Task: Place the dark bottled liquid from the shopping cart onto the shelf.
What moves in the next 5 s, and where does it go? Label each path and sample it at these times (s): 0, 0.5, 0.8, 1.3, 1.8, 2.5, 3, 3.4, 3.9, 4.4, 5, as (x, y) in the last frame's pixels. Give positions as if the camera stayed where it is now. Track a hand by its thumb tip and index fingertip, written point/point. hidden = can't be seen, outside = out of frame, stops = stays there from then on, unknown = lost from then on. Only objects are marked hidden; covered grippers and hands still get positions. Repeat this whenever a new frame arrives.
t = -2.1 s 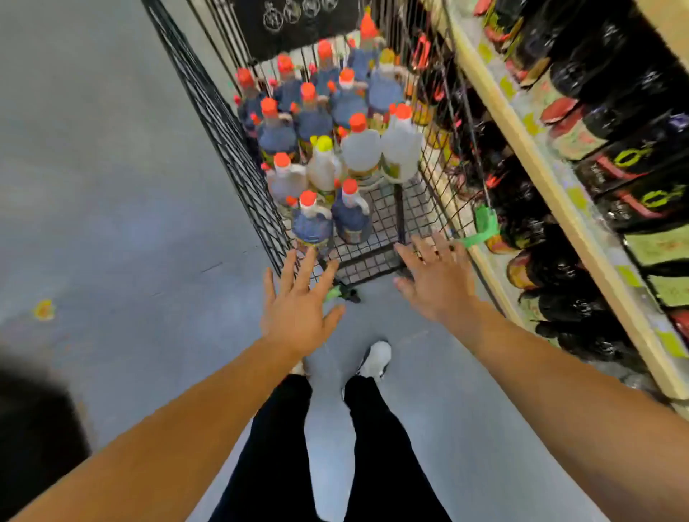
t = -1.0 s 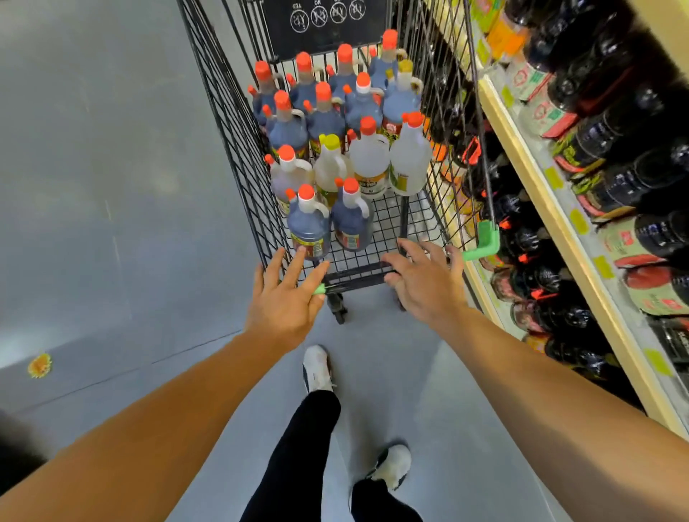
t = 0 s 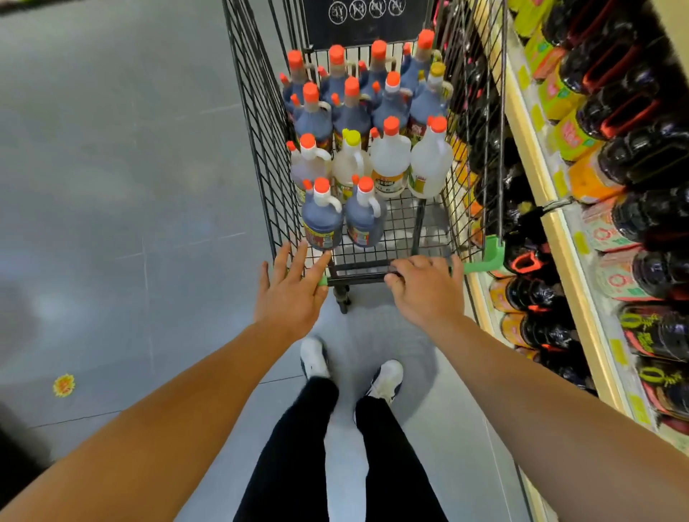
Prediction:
wire shopping cart with green corners: (371, 135) (365, 101) stops
dark soy sauce jug with pink-red label: (297, 88) (297, 88) (297, 88) (303, 100) (309, 111) outside outside outside outside outside outside
dark soy sauce jug with maroon label: (336, 83) (336, 83) (336, 83) (336, 83) (335, 95) outside outside outside outside outside outside
left hand: (323, 279)/(323, 246) (292, 193)/(283, 147) (293, 88)/(277, 42) (305, 46)/(297, 14) (292, 56)/(292, 49) outside outside outside unknown
right hand: (391, 271)/(394, 264) (361, 184)/(377, 150) (350, 77)/(363, 39) (333, 42)/(329, 14) (335, 54)/(334, 44) outside outside unknown

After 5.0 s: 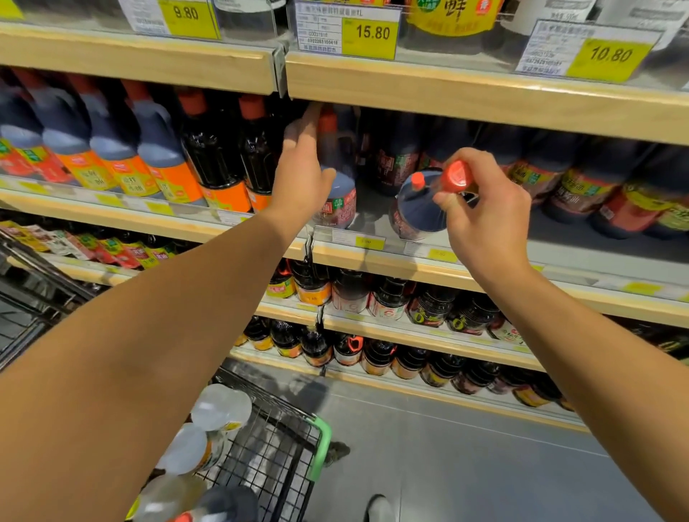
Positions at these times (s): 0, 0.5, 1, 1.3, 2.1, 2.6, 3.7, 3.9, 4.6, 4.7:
dark soy sauce jug with maroon label: (423, 202) (411, 194) (402, 173) (403, 173) (405, 169) (402, 171) stops
dark soy sauce jug with orange label: (79, 426) (79, 426) (79, 426) (79, 426) (79, 426) (79, 426) (79, 426) (79, 426) (93, 417) (96, 415)
left hand: (327, 174)/(311, 117) (335, 206)/(325, 153) (339, 200)/(313, 153) (339, 204)/(311, 158) (362, 195)/(312, 154) (350, 194)/(310, 167) (118, 390)/(83, 354) (25, 454)/outside (98, 422)/(87, 406) (102, 418)/(92, 406)
right hand: (437, 193)/(449, 165) (425, 179)/(435, 149) (417, 129)/(425, 127) (427, 152)/(432, 144) (384, 184)/(427, 161) (392, 192)/(418, 157) (148, 382)/(166, 321) (79, 422)/(88, 367) (124, 372)/(109, 362) (128, 368)/(113, 362)

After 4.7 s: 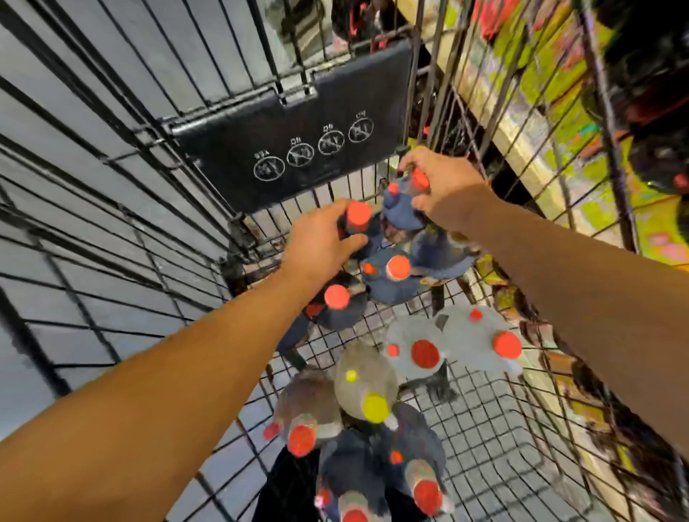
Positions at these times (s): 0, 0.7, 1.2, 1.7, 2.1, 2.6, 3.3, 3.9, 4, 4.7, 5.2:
dark soy sauce jug with orange label: (362, 229) (293, 190) hidden hidden hidden hidden outside outside outside stops
dark soy sauce jug with orange label: (406, 202) (464, 174) hidden hidden hidden hidden hidden hidden hidden hidden hidden
left hand: (364, 238)/(357, 210) (269, 157)/(245, 102) unknown
right hand: (422, 198)/(406, 170) (541, 150)/(577, 67) unknown

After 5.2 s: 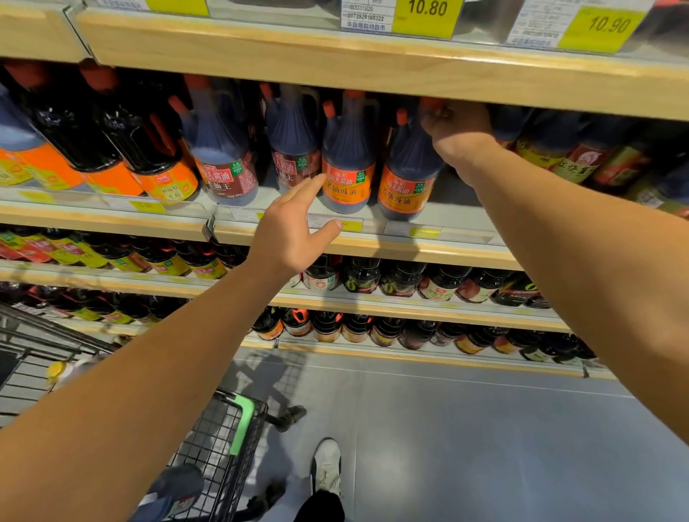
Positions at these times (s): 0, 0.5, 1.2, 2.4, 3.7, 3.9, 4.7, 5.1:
dark white-necked jug with red and yellow label: (56, 424) (56, 424) (56, 424) (56, 424) outside outside outside outside
dark soy sauce jug with yellow cap: (62, 372) (62, 372) (62, 372) (62, 372) outside outside outside outside
left hand: (337, 220)/(319, 172) (336, 294)/(307, 241) outside (17, 439)/outside outside outside outside (625, 488)/(622, 448)
right hand: (420, 104)/(431, 101) (410, 269)/(436, 209) outside/(69, 480) (49, 385)/(25, 362) outside outside outside outside

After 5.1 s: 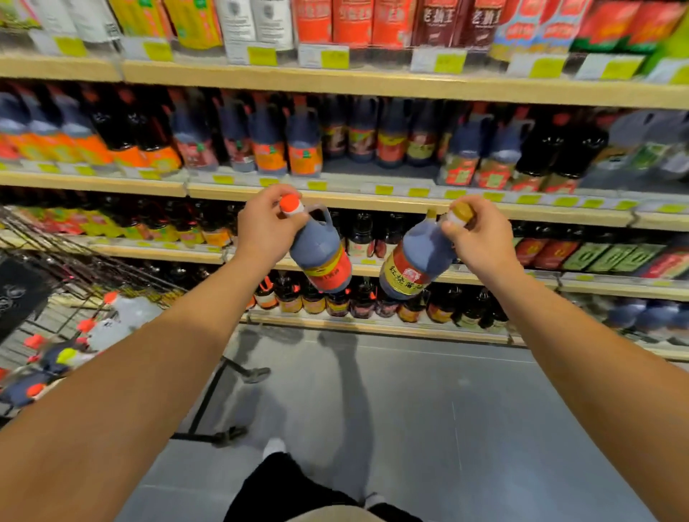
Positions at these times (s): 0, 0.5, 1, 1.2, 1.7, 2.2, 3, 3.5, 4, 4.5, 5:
dark white-necked jug with red and yellow label: (319, 251) (358, 157) (353, 151) (353, 153) (354, 156) (382, 134) (398, 140) (378, 137) stops
dark soy sauce jug with yellow cap: (420, 256) (425, 161) (421, 147) (417, 153) (423, 150) stops
left hand: (307, 214)/(302, 197) (348, 142)/(351, 124) (347, 139)/(348, 123) (347, 142)/(348, 126) (347, 148)/(349, 133) (380, 129)/(382, 112) (401, 130)/(396, 111) (304, 232)/(289, 201) (74, 341)/(38, 314) outside outside
right hand: (446, 219)/(451, 208) (442, 142)/(447, 123) (430, 139)/(428, 125) (429, 140)/(429, 127) (429, 136)/(437, 139) (420, 186)/(435, 153) (418, 199)/(436, 169) (339, 243)/(348, 198) (126, 316)/(115, 266) outside (27, 337)/(8, 324)

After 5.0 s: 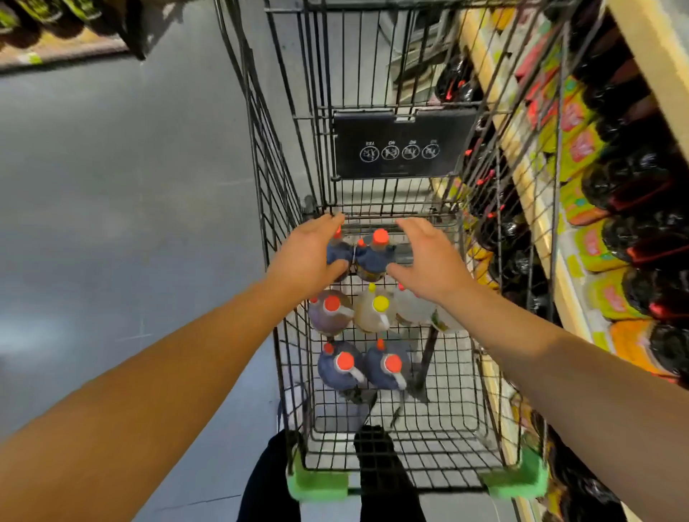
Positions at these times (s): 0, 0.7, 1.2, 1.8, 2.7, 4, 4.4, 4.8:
dark soy sauce jug with brown label: (338, 255) (346, 250) (370, 244) outside hidden hidden hidden hidden
dark soy sauce jug with brown and yellow label: (376, 255) (389, 250) (486, 267) outside hidden hidden hidden hidden
left hand: (343, 260)/(339, 215) (337, 244)/(342, 237) (350, 224)/(364, 206) outside unknown
right hand: (388, 262)/(395, 219) (400, 246)/(399, 231) (512, 271)/(536, 233) unknown

